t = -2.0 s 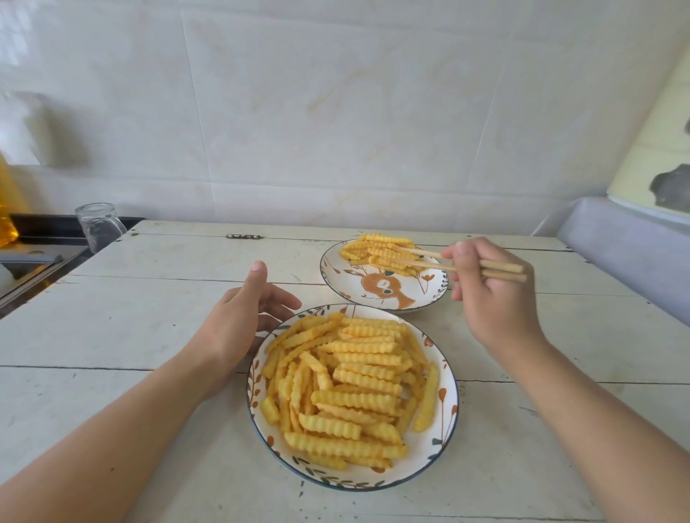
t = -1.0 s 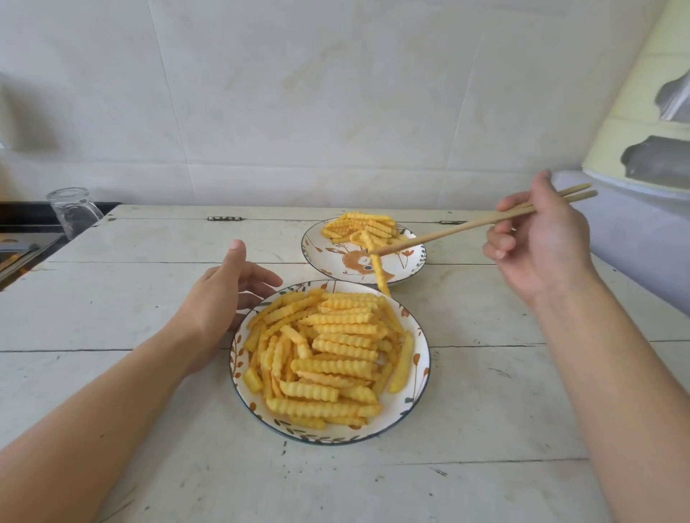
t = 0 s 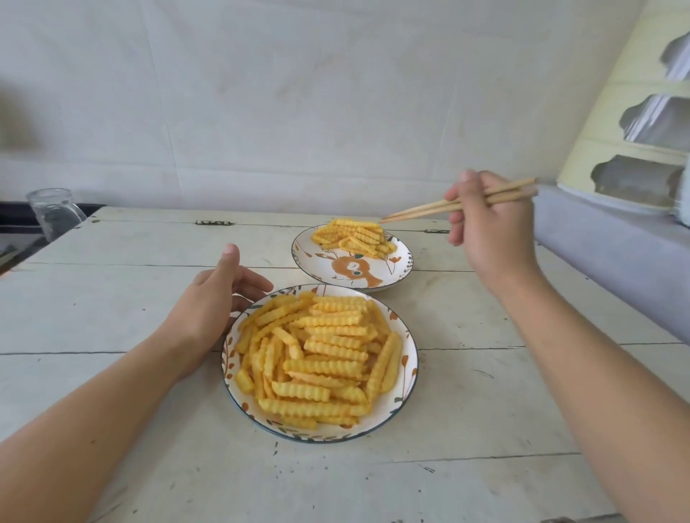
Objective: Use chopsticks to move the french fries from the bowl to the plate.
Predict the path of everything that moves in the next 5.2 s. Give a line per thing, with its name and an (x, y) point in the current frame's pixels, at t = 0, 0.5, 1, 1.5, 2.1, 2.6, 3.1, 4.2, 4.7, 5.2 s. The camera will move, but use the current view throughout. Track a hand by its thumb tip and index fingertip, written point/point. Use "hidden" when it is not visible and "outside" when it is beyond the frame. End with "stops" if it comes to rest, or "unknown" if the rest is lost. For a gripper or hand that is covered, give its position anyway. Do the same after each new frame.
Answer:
pair of wooden chopsticks: (459, 204) (431, 222) (460, 209) (488, 233) (431, 219) (422, 216) (442, 224) (433, 228) (427, 240) (437, 232)
crinkle-cut fry: hidden hidden hidden hidden hidden hidden (329, 295) (334, 311) stops
crinkle-cut fry: hidden hidden hidden hidden hidden hidden hidden (358, 245) (362, 257) (313, 303)
right hand: (470, 169)/(451, 197) (439, 192)/(423, 221) (490, 169)/(452, 206) (508, 171)/(482, 225) (449, 191)/(426, 213) (440, 190)/(418, 212) (484, 152)/(444, 212) (451, 197)/(427, 222) (440, 207)/(420, 235) (479, 164)/(448, 215)

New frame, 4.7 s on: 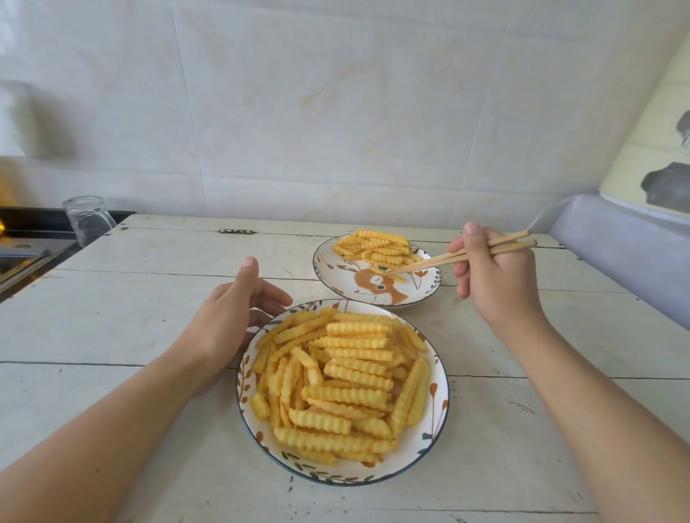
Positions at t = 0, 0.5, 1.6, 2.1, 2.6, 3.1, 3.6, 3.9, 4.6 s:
pair of wooden chopsticks: (459, 257) (475, 251) (440, 250) (458, 252) (444, 254) (488, 235) (471, 251) (497, 240) (487, 244)
crinkle-cut fry: (388, 273) (336, 325) hidden hidden hidden hidden hidden hidden hidden
crinkle-cut fry: hidden hidden hidden (382, 266) (313, 312) (300, 338) stops
crinkle-cut fry: hidden hidden hidden hidden hidden hidden hidden (390, 264) (360, 321)
right hand: (476, 221)/(452, 251) (525, 176)/(490, 233) (453, 223)/(436, 246) (470, 218)/(447, 246) (486, 196)/(460, 241) (514, 198)/(486, 228) (495, 217)/(464, 247) (538, 201)/(497, 233) (526, 180)/(500, 225)

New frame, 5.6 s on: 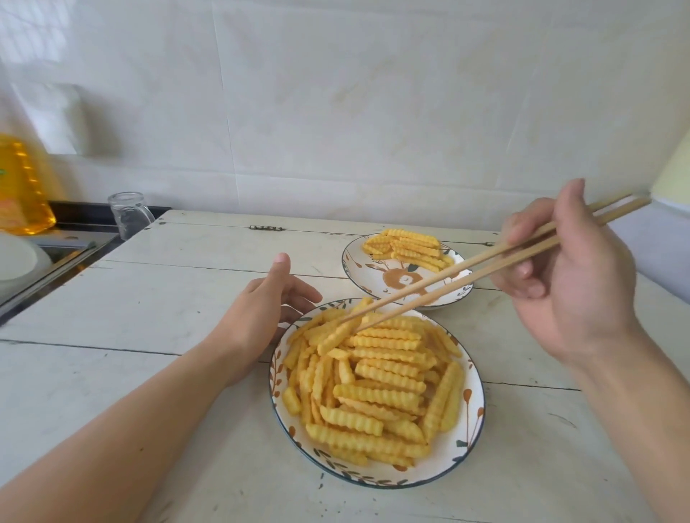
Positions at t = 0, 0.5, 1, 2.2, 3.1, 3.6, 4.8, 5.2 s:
pair of wooden chopsticks: (498, 258) (549, 228) (463, 258) (429, 296) (474, 255) (461, 254) (425, 285) (533, 232)
long crinkle-cut fry: (343, 329) (336, 345) stops
right hand: (566, 186)/(522, 237) (582, 194)/(548, 218) (473, 237)/(461, 258) (471, 226)/(426, 288) (484, 232)/(463, 250) (474, 232)/(454, 253) (459, 223)/(435, 271) (562, 197)/(526, 225)

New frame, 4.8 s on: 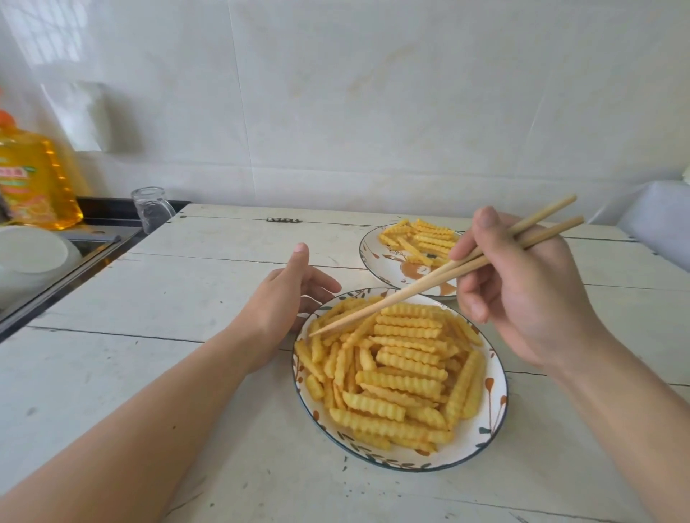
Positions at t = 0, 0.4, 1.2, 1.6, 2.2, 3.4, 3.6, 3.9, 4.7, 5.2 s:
pair of wooden chopsticks: (447, 273) (559, 218) (542, 232) (533, 263) (539, 252) (537, 245) (565, 219) (555, 247) (526, 239) (529, 234)
long crinkle-cut fry: (414, 251) (414, 251) (411, 276) (403, 361) (394, 366) stops
long crinkle-cut fry: hidden hidden hidden (445, 262) (445, 262) (442, 280) (424, 261) (402, 343) (392, 352) (392, 352)
right hand: (483, 209)/(459, 259) (590, 182)/(552, 211) (603, 167)/(567, 211) (580, 176)/(545, 239) (592, 169)/(561, 225) (569, 198)/(534, 237) (638, 158)/(594, 206) (606, 162)/(575, 223) (539, 207)/(511, 233) (555, 200)/(522, 229)

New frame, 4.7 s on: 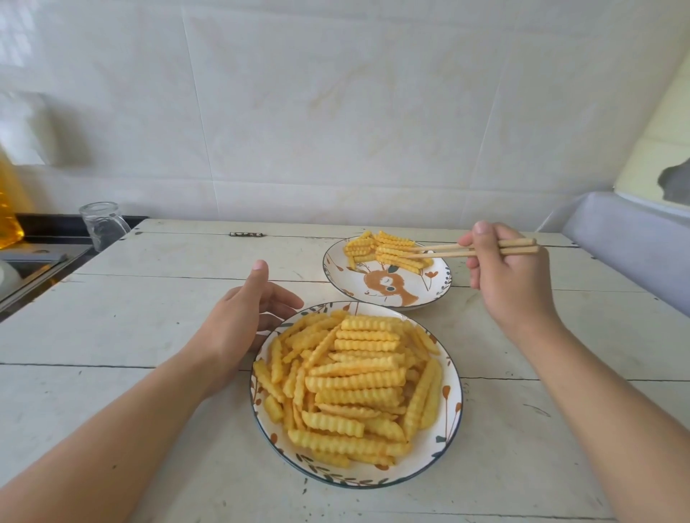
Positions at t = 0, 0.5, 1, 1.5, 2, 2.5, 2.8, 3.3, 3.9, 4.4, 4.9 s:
pair of wooden chopsticks: (474, 250) (479, 245) (491, 240) (501, 251) (473, 255) (498, 238) (497, 252) (513, 240) (492, 250) (495, 242) (508, 242)
crinkle-cut fry: hidden hidden (361, 271) (358, 352) stops
crinkle-cut fry: hidden hidden hidden hidden (403, 271) (377, 269) (364, 326) (366, 341) stops
crinkle-cut fry: hidden hidden hidden hidden hidden hidden hidden (402, 264) (405, 272) (365, 285) (367, 330)
right hand: (484, 221)/(462, 245) (499, 213)/(472, 240) (546, 187)/(513, 228) (541, 173)/(522, 228) (487, 221)/(465, 250) (541, 192)/(509, 231) (539, 180)/(522, 230) (526, 204)/(502, 235) (513, 211)/(487, 243) (553, 184)/(514, 230) (561, 169)/(532, 221)

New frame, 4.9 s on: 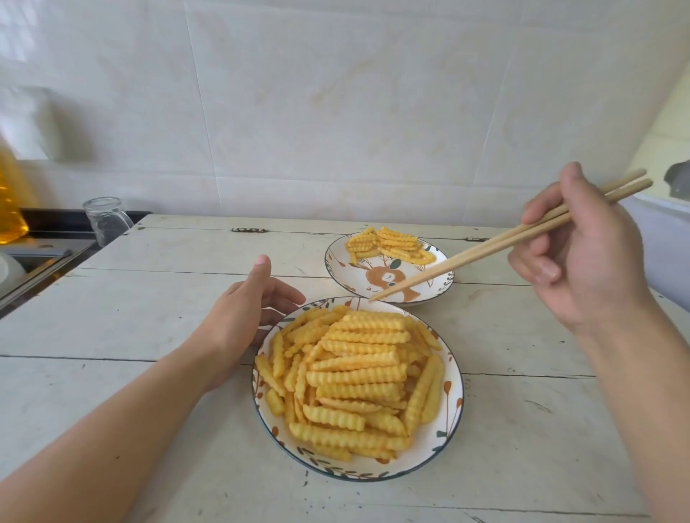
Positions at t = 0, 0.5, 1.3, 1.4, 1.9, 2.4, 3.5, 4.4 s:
pair of wooden chopsticks: (511, 237) (482, 249) (470, 247) (471, 247) (553, 234) (612, 225) (489, 248) (499, 243)
short crinkle-cut fry: hidden hidden (391, 257) (394, 259) (417, 291) hidden hidden hidden
long crinkle-cut fry: hidden hidden hidden hidden hidden (407, 248) (400, 251) (386, 300)
right hand: (566, 164)/(536, 217) (499, 215)/(474, 243) (487, 215)/(465, 240) (485, 216)/(462, 243) (608, 165)/(558, 223) (649, 161)/(603, 216) (507, 216)/(484, 243) (540, 179)/(516, 221)

